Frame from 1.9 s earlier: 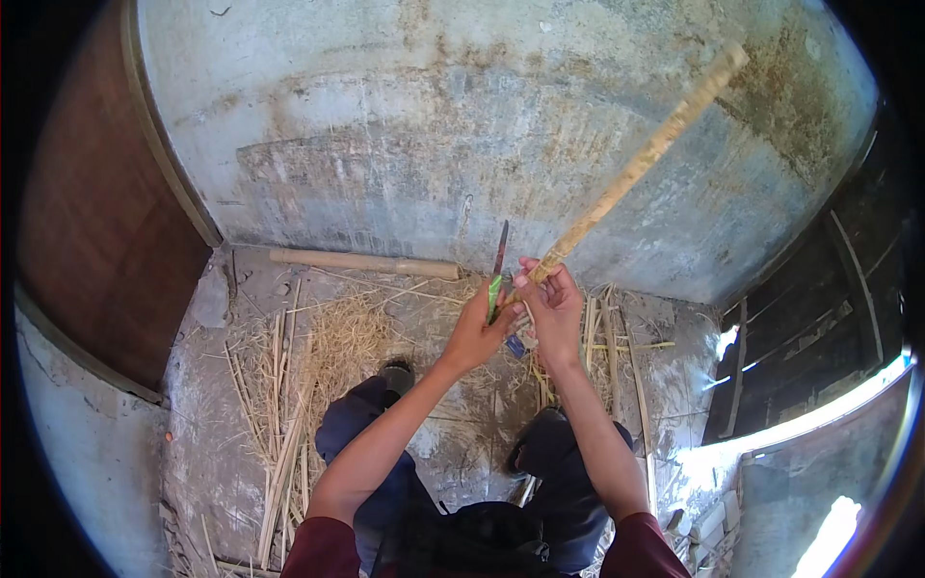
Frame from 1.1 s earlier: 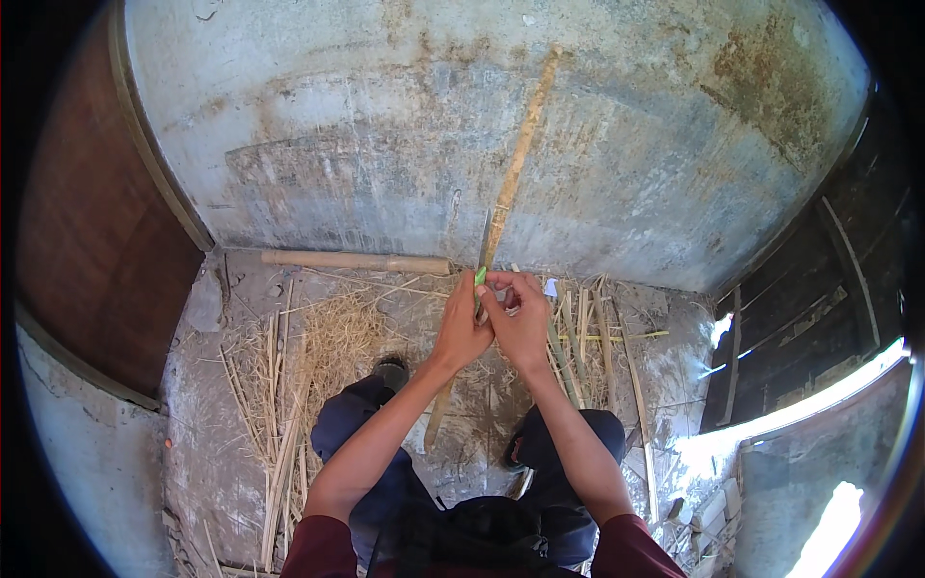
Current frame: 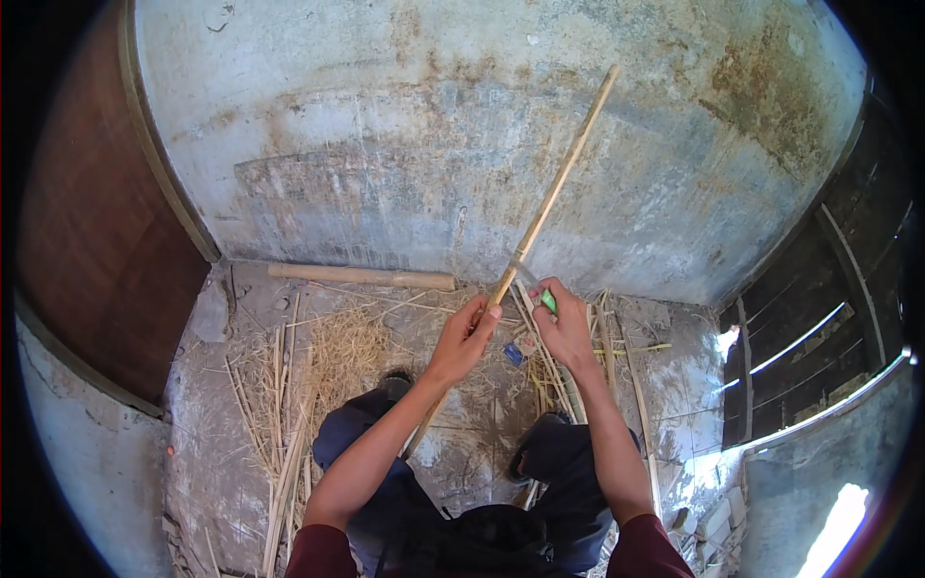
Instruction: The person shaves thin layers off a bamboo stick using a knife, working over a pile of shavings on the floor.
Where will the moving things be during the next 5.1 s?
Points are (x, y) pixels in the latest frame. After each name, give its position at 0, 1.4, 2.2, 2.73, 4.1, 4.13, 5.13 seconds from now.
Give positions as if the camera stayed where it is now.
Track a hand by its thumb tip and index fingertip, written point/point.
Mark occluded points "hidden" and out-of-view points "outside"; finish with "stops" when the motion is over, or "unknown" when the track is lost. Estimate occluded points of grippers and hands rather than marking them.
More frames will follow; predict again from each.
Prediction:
long bamboo strip: (517, 259) (523, 278) (536, 279) (550, 285) (516, 266) stops
green-handled knife: (538, 288) (623, 269) (530, 295) (618, 233) (500, 326) (498, 325) (492, 329)
left hand: (497, 307)/(497, 319) (499, 334)/(484, 338) (507, 335)/(494, 345) (509, 338)/(498, 344) (479, 323)/(485, 346) stops
right hand: (540, 306)/(539, 294) (613, 279)/(613, 278) (542, 302)/(538, 287) (623, 243)/(620, 235) (509, 341)/(515, 336) (508, 341)/(515, 336) (501, 345)/(507, 339)

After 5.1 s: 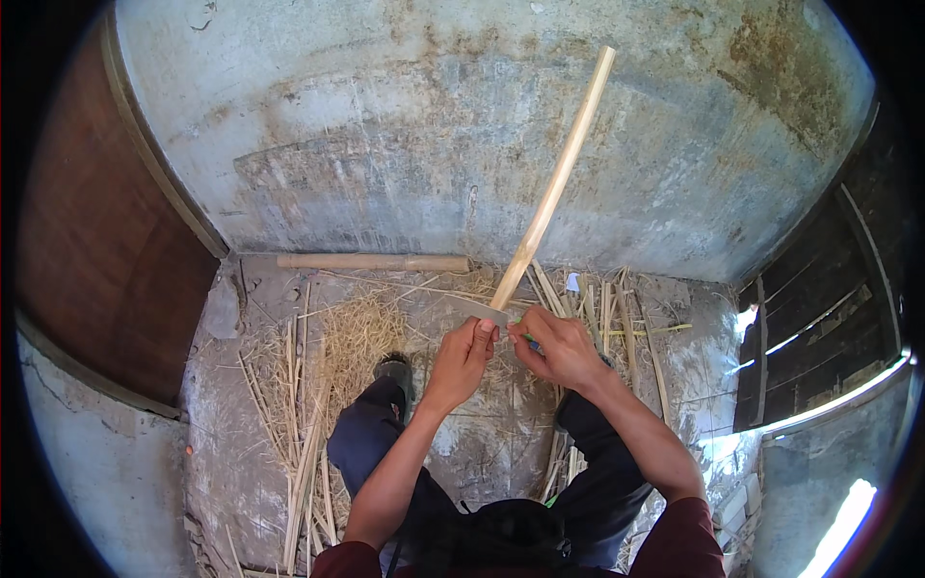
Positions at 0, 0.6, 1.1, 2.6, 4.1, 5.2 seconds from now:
long bamboo strip: (526, 250) (528, 250) (530, 248) (530, 253) (540, 264) (534, 263)
green-handled knife: (506, 322) (503, 314) (507, 310) (519, 303) (535, 278) (532, 293)
left hand: (488, 319)/(492, 342) (488, 316)/(487, 346) (494, 314)/(487, 348) (516, 337)/(490, 350) (516, 316)/(507, 334) (512, 317)/(505, 335)
right hand: (516, 339)/(522, 333) (519, 331)/(529, 332) (523, 330)/(530, 323) (532, 324)/(530, 313) (547, 287)/(550, 278) (537, 301)/(549, 279)

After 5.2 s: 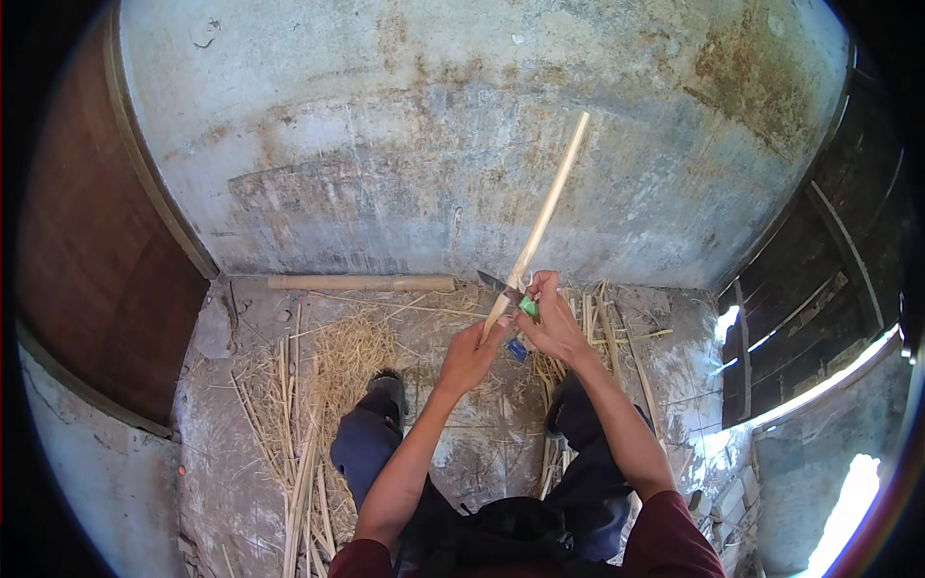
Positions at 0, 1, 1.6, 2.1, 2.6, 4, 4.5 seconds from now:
long bamboo strip: (517, 272) (520, 263) (531, 268) (520, 273) (526, 240) (483, 319) (495, 319)
green-handled knife: (517, 298) (525, 282) (532, 279) (596, 265) hidden (492, 346) (493, 360)
left hand: (500, 321)/(494, 340) (496, 317)/(493, 339) (504, 317)/(499, 343) (493, 319)/(491, 346) (502, 300)/(498, 324) (467, 382)/(466, 401) (475, 389)/(462, 392)
right hand: (523, 305)/(532, 285) (535, 302)/(539, 298) (540, 297)/(542, 294) (597, 267)/(601, 274) (582, 278)/(582, 281) (497, 358)/(504, 350) (503, 373)/(511, 365)

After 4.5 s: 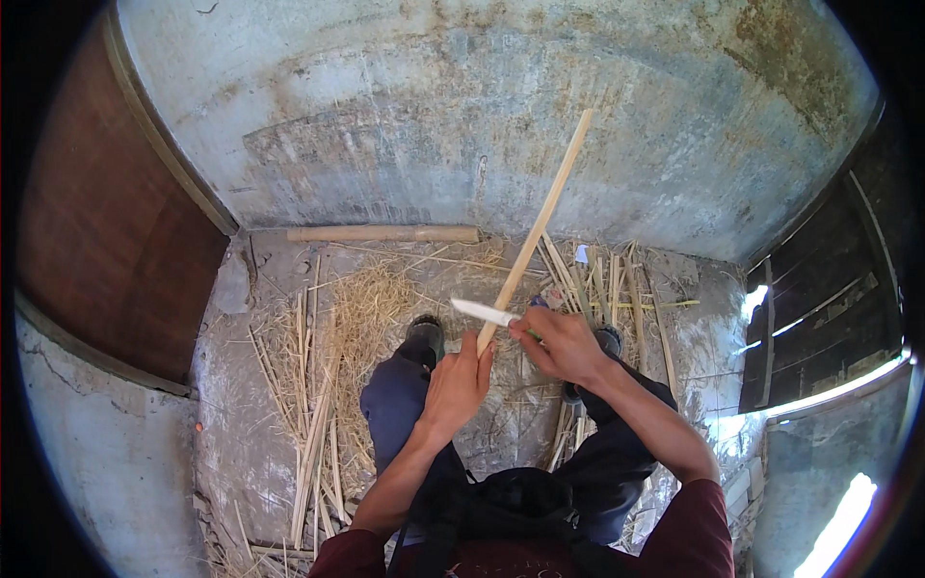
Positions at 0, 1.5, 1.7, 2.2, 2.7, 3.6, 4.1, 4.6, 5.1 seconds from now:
long bamboo strip: (516, 275) (523, 273) (521, 269) (529, 275) (535, 269) (508, 295) (505, 285) (523, 268) (525, 276)
green-handled knife: (510, 319) (521, 312) (521, 305) (581, 254) (546, 283) (633, 184) (533, 271) (514, 320) (521, 306)
left hand: (490, 349)/(476, 351) (492, 358)/(476, 362) (491, 355)/(475, 360) (494, 365)/(475, 372) (496, 367)/(477, 376) (448, 410)/(433, 414) (463, 382)/(449, 388) (469, 371)/(469, 369) (467, 374)/(468, 373)
right hand: (521, 334)/(530, 326) (528, 324)/(535, 319) (529, 320)/(533, 314) (589, 265)/(593, 263) (552, 299)/(557, 294) (631, 191)/(632, 194) (550, 281)/(556, 277) (523, 333)/(533, 327) (533, 315)/(537, 310)

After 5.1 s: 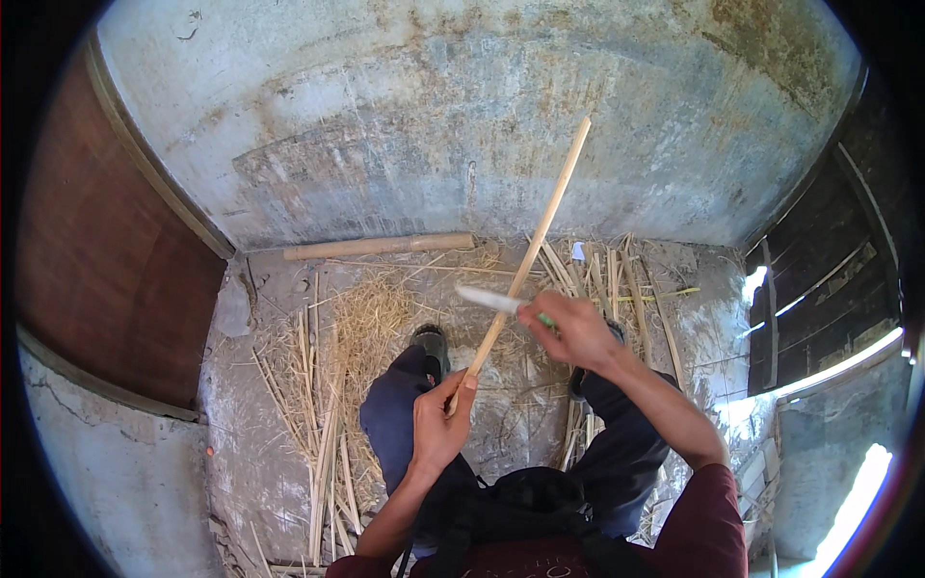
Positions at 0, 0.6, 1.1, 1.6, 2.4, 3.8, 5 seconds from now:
long bamboo strip: (520, 277) (524, 269) (521, 293) (512, 278) (504, 286) (511, 280) (502, 304)
green-handled knife: (519, 308) (515, 313) (652, 191) (504, 333) (527, 303) (505, 340) (499, 359)
left hand: (471, 380)/(472, 379) (465, 380)/(466, 370) (447, 415)/(454, 410) (455, 401)/(471, 409) (449, 399)/(460, 410) (453, 411)/(461, 406) (460, 398)/(460, 432)
right hand: (532, 316)/(535, 310) (527, 324)/(528, 317) (644, 193)/(642, 196) (515, 350)/(520, 340) (536, 317)/(539, 311) (516, 355)/(519, 344) (518, 366)/(515, 358)

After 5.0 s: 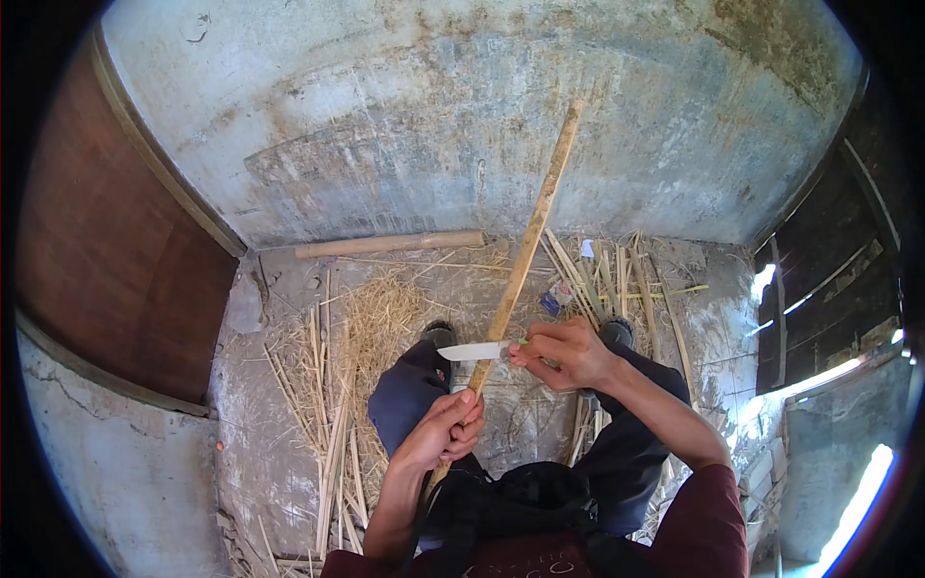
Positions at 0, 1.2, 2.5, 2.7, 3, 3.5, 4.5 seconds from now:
long bamboo strip: (509, 296) (505, 295) (506, 307) (499, 312) (494, 316) (456, 324) (547, 268)
green-handled knife: (506, 350) (504, 352) (541, 279) (554, 256) (584, 211) (574, 232) (541, 297)
left hand: (467, 388)/(467, 422) (479, 392)/(476, 418) (470, 413)/(463, 436) (465, 414)/(461, 437) (455, 421)/(453, 443) (432, 417)/(430, 442) (551, 351)/(535, 339)
right hand: (524, 357)/(521, 348) (515, 366)/(516, 357) (551, 290)/(555, 286) (560, 271)/(567, 271) (585, 223)/(590, 225) (619, 203)/(626, 207) (548, 343)/(558, 303)

